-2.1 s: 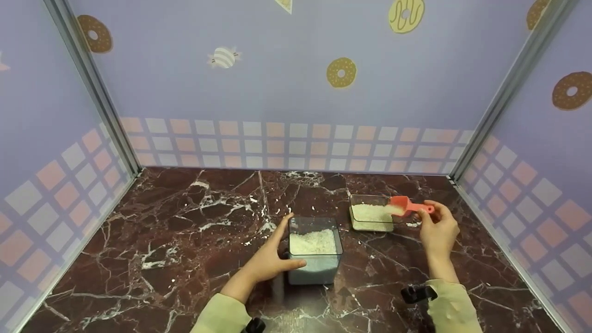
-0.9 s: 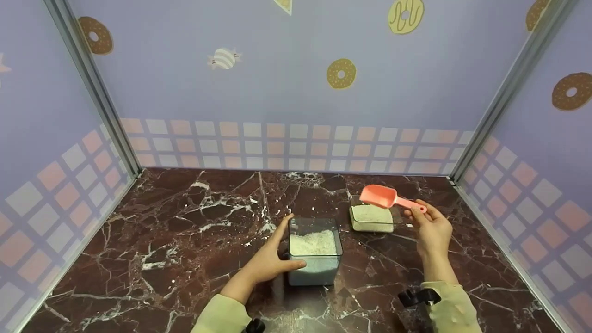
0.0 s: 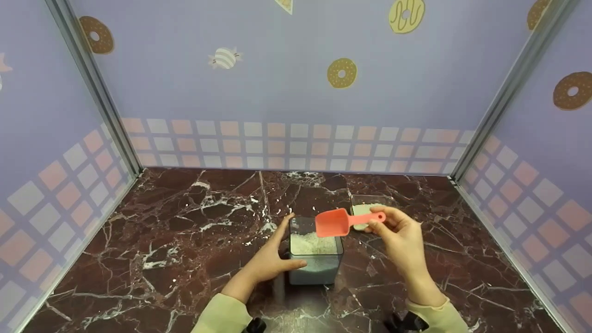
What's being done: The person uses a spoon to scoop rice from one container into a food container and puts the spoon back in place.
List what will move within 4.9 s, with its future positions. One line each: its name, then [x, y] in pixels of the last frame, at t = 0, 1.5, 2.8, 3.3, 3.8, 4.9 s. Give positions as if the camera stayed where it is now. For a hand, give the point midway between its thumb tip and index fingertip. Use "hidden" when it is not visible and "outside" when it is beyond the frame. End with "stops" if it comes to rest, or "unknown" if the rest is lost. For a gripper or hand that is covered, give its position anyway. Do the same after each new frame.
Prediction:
coral plastic scoop: [344, 221] [317, 239] [328, 232] [342, 222] [383, 203] [395, 202]
right hand: [366, 212] [330, 230] [349, 220] [366, 213] [406, 200] [405, 199]

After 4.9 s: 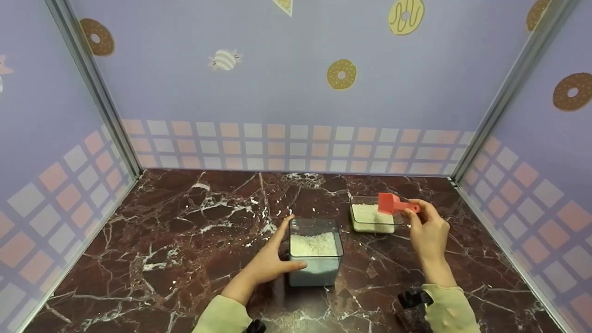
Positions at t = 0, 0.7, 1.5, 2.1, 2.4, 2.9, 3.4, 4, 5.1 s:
coral plastic scoop: [395, 203] [389, 198] [368, 205] [340, 229] [330, 228] [330, 232] [322, 232] [314, 234] [323, 231]
right hand: [405, 201] [413, 198] [395, 200] [350, 219] [332, 219] [335, 217] [329, 218] [326, 219] [343, 219]

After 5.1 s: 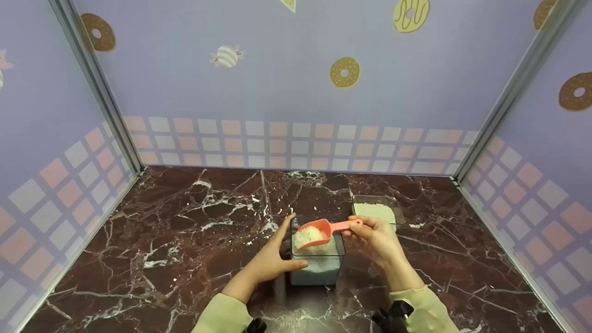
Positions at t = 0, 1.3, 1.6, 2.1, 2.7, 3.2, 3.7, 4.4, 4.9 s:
coral plastic scoop: [325, 230] [384, 201] [401, 202] [409, 204] [405, 202] [401, 199] [386, 196] [343, 221] [324, 242]
right hand: [345, 218] [406, 200] [424, 202] [423, 199] [418, 197] [422, 197] [411, 195] [365, 210] [337, 229]

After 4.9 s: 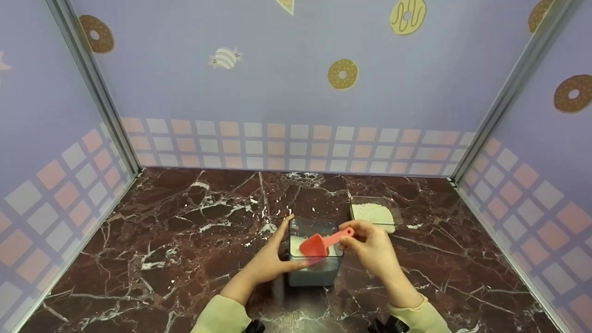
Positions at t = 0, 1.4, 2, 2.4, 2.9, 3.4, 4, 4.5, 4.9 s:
coral plastic scoop: [322, 243] [318, 237] [322, 233] [324, 231] [338, 221] [382, 200] [396, 203] [392, 201] [397, 194]
right hand: [335, 229] [337, 222] [343, 221] [344, 221] [358, 215] [402, 200] [412, 200] [403, 197] [417, 193]

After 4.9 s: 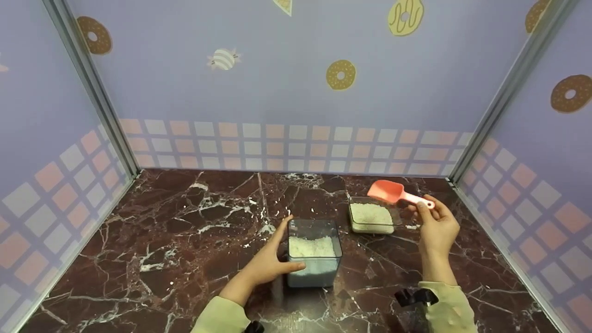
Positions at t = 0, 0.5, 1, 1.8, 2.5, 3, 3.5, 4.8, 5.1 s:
coral plastic scoop: [396, 194] [373, 197] [335, 226] [315, 239] [311, 242] [314, 240] [317, 236] [343, 218] [378, 202]
right hand: [416, 193] [398, 193] [354, 216] [320, 231] [322, 230] [329, 225] [336, 221] [361, 212] [396, 201]

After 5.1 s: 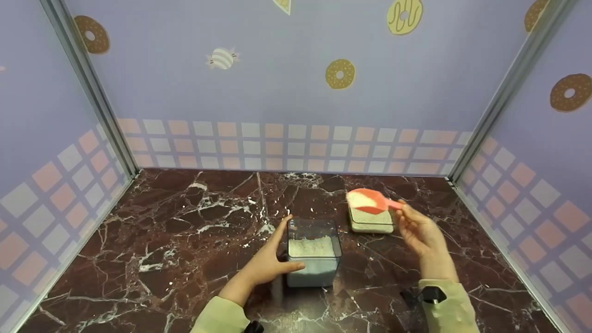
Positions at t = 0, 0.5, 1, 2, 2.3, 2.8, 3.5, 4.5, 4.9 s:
coral plastic scoop: [377, 202] [408, 205] [409, 204] [395, 195] [375, 198] [343, 220] [322, 246] [313, 241] [316, 238]
right hand: [396, 201] [428, 203] [424, 198] [417, 199] [400, 195] [364, 209] [333, 230] [327, 228] [335, 223]

